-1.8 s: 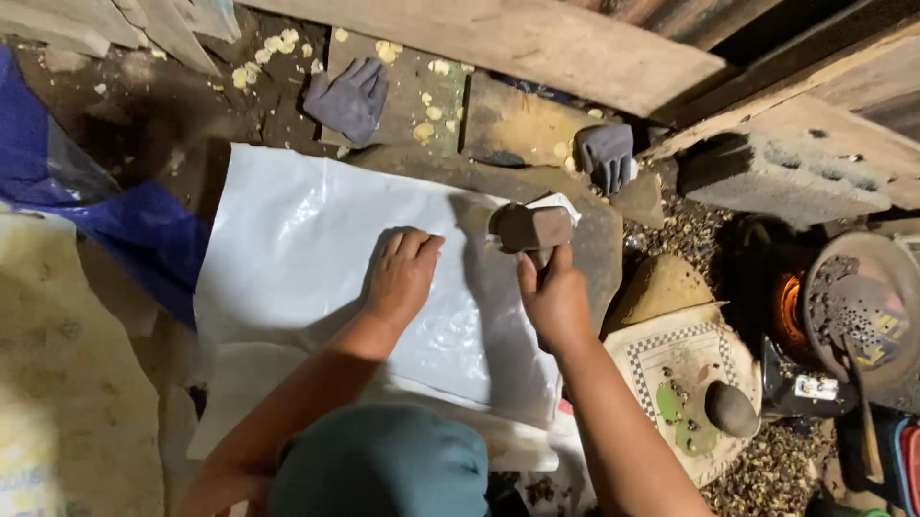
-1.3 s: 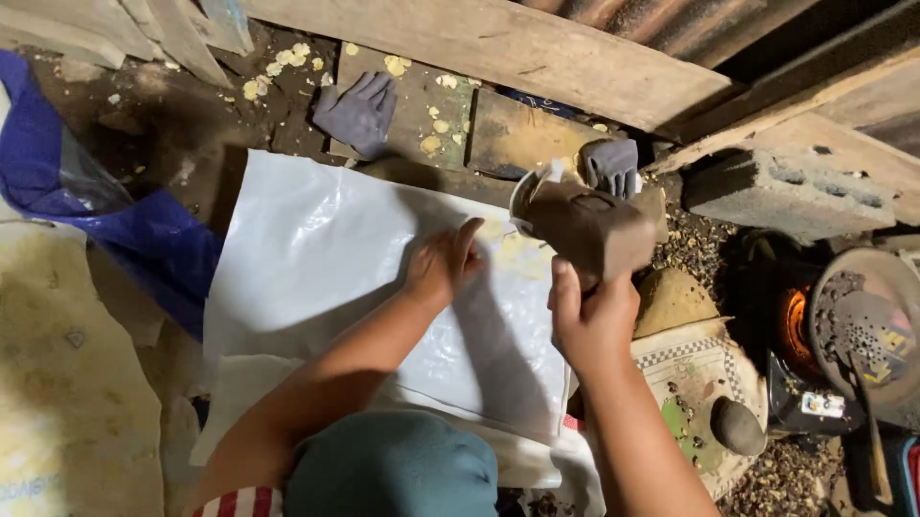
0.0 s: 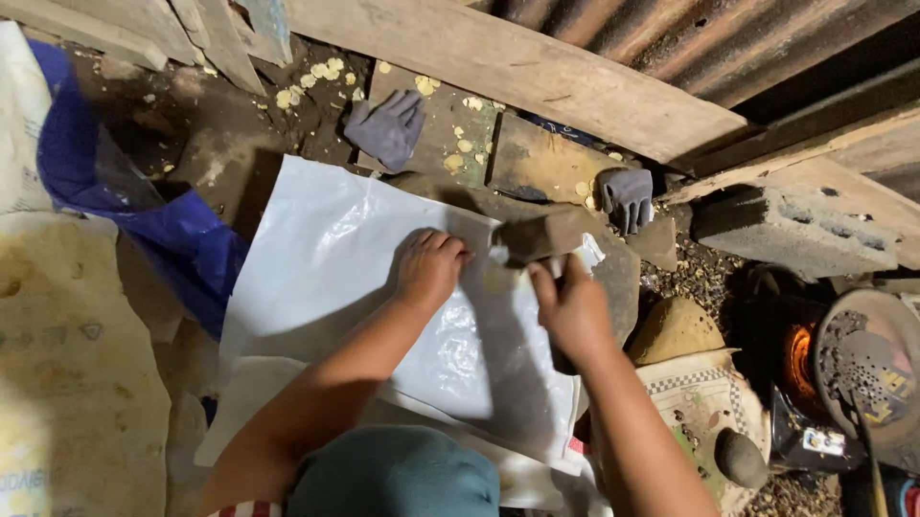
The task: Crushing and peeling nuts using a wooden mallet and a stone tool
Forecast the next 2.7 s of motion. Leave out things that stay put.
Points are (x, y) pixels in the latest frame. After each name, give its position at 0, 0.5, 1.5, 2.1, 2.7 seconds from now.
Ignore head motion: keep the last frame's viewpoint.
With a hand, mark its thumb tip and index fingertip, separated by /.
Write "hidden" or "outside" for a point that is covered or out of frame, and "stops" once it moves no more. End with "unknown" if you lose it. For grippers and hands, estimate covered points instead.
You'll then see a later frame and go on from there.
metal-headed mallet with brown handle: (548, 254) (507, 257) (487, 215) (474, 226) (488, 300)
left hand: (469, 258)/(463, 251) (443, 280)/(444, 265) (420, 250)/(419, 192) (420, 255)/(426, 232) (395, 257)/(396, 233)
right hand: (528, 269)/(549, 286) (495, 269)/(520, 268) (473, 232)/(496, 235) (464, 245)/(490, 241) (483, 320)/(504, 319)

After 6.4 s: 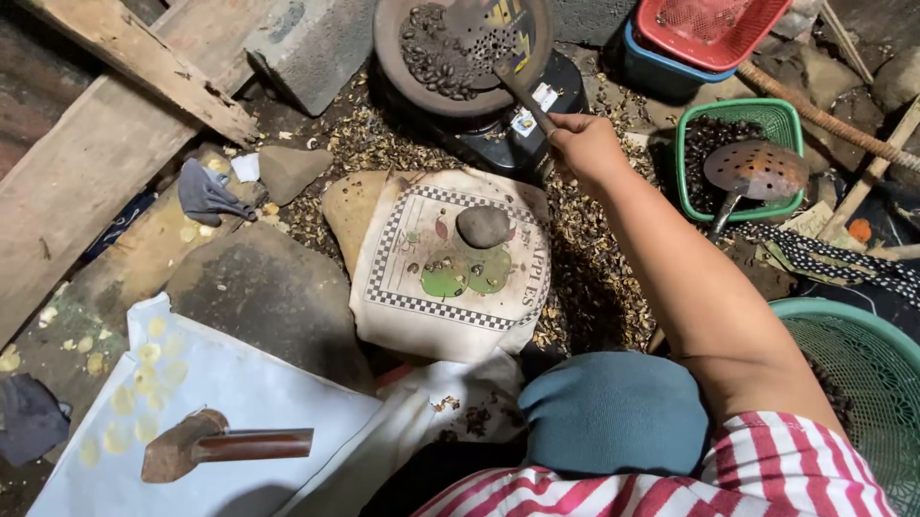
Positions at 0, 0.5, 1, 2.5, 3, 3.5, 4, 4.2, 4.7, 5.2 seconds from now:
round grey stone: (483, 225) (483, 225) (483, 225) (483, 225) (483, 225) (483, 225) (471, 238) (452, 251) (446, 251) (445, 239)
slotted ladle with wooden handle and yellow label: (502, 60) (518, 49) (511, 58) (501, 42) (466, 143) (445, 37) (383, 67) stops
small batch of nuts: hidden hidden hidden (472, 52) (442, 159) (469, 281) (469, 281) hidden hidden hidden
right hand: (552, 132)/(549, 118) (564, 132)/(561, 117) (569, 145)/(569, 132) (567, 136)/(568, 125) (600, 214)/(584, 188) (529, 108)/(539, 81) (473, 255)/(468, 216) (458, 264)/(452, 228) (455, 268)/(445, 239) (448, 255)/(449, 223)

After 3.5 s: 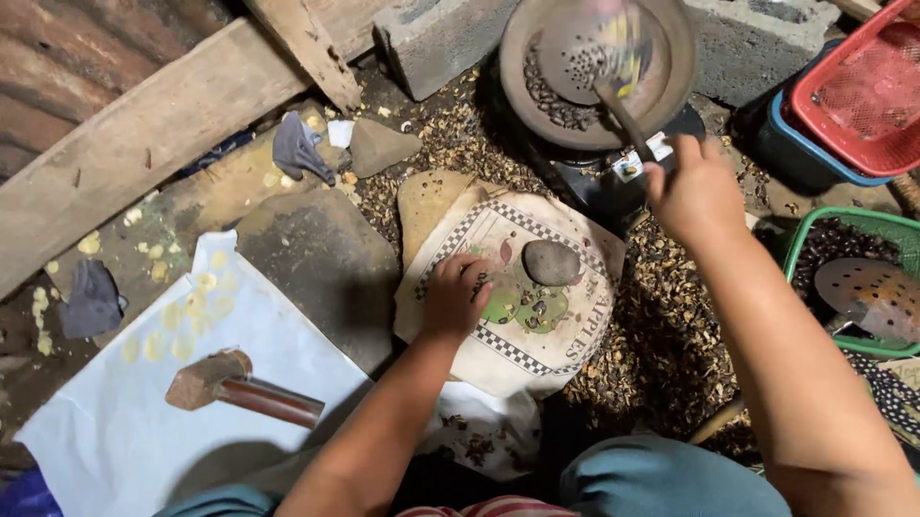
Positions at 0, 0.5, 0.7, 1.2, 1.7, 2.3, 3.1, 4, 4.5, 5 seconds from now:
round grey stone: (551, 263) (547, 271) (526, 277) (519, 274) (523, 262) (505, 265) (504, 266) (500, 261) (481, 270) (500, 281)
slotted ladle with wooden handle and yellow label: (604, 83) (551, 101) stops
left hand: (492, 286)/(489, 263) (501, 289)/(494, 278) (499, 298)/(494, 278) (485, 285)/(483, 277) (476, 282)/(477, 270) (468, 289)/(472, 271) (463, 293)/(465, 273) (462, 285)/(460, 267) (460, 294)/(452, 273) (475, 290)/(469, 281)
right hand: (650, 168)/(669, 145) (540, 288)/(547, 249) (523, 291)/(529, 255) (517, 294)/(516, 262) (515, 280)/(526, 249) (503, 281)/(504, 246) (501, 284)/(503, 254) (498, 278)/(500, 247) (486, 291)/(476, 256) (508, 304)/(503, 268)

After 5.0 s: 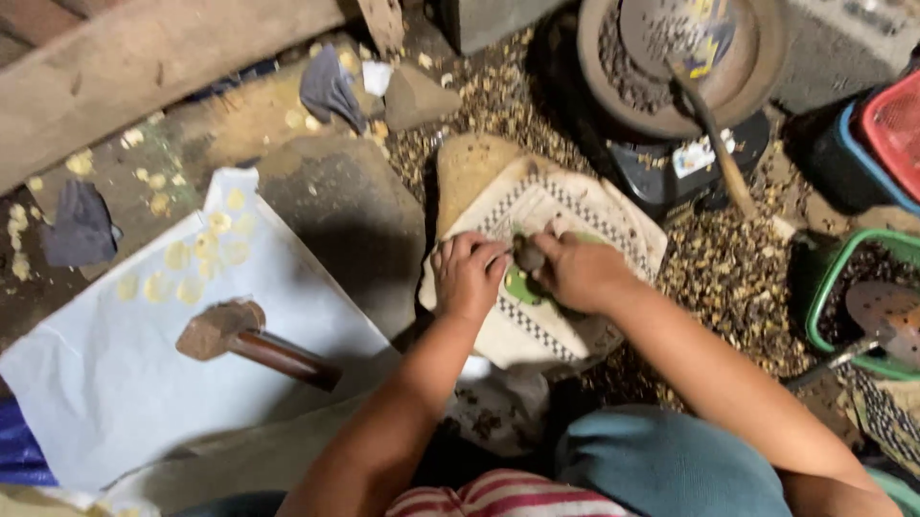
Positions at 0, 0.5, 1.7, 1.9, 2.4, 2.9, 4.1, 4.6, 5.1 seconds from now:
round grey stone: (529, 254) (514, 218) (501, 248) (510, 237) (505, 237) (567, 222) (610, 228) (626, 236) (626, 236)
left hand: (507, 261)/(503, 250) (496, 262)/(494, 241) (484, 260)/(481, 246) (483, 256)/(480, 243) (487, 257)/(482, 246) (493, 250)/(492, 240) (532, 283)/(512, 240) (487, 271)/(493, 250) (493, 255)/(501, 252)
right hand: (543, 278)/(540, 242) (520, 238)/(521, 201) (510, 268)/(499, 236) (515, 256)/(523, 224) (511, 255)/(518, 228) (564, 235)/(583, 214) (608, 255)/(605, 212) (575, 271)/(577, 274) (591, 267)/(583, 259)

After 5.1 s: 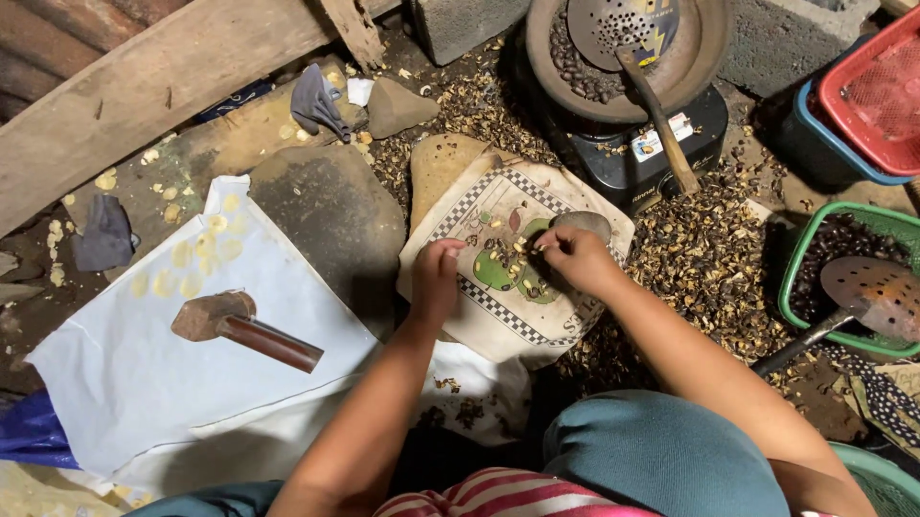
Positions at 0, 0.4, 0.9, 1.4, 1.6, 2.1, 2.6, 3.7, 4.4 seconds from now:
metal-headed mallet with brown handle: (236, 329) (236, 329) (236, 329) (236, 329) (236, 329) (236, 329) (236, 329) (234, 235) (191, 214)
small batch of nuts: (505, 248) (505, 248) (505, 248) (468, 260) (455, 264) (445, 258) (43, 194) hidden hidden
left hand: (455, 249)/(464, 247) (482, 277)/(485, 269) (472, 235)/(486, 240) (480, 257)/(482, 251) (452, 244)/(472, 240) (448, 236)/(456, 230) (121, 118)/(133, 141) (279, 235)/(261, 212) (246, 273)/(244, 271)
right hand: (548, 256)/(541, 249) (526, 287)/(529, 281) (522, 254)/(521, 244) (499, 238)/(500, 225) (498, 243)/(495, 231) (519, 254)/(519, 245) (419, 187)/(395, 161) (281, 249)/(319, 216) (246, 224)/(278, 195)

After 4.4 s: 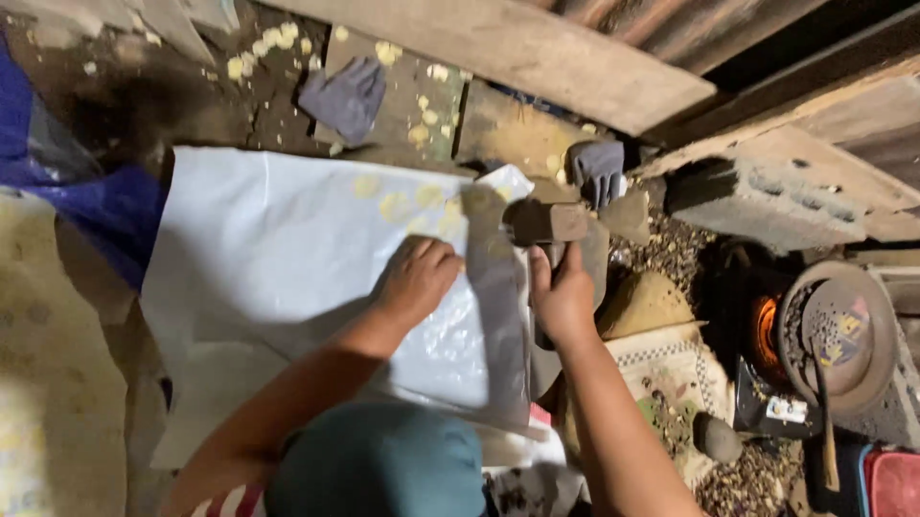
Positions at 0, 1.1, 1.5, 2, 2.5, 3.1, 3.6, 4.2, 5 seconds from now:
metal-headed mallet with brown handle: (551, 238) (504, 255) (499, 244) (487, 245) (476, 236) (469, 244) (463, 233) (432, 238) (421, 214)
left hand: (459, 269)/(458, 265) (437, 264)/(440, 251) (444, 256)/(448, 251) (423, 230)/(425, 219) (422, 244)/(431, 239) (435, 267)/(422, 236) (415, 241)/(414, 234) (377, 252)/(379, 244) (375, 248)/(380, 232)
right hand: (528, 253)/(556, 249) (493, 264)/(515, 266) (489, 261)/(512, 266) (478, 256)/(504, 247) (472, 248)/(499, 247) (464, 254)/(492, 254) (472, 247)/(486, 257) (435, 254)/(465, 243) (425, 232)/(454, 235)

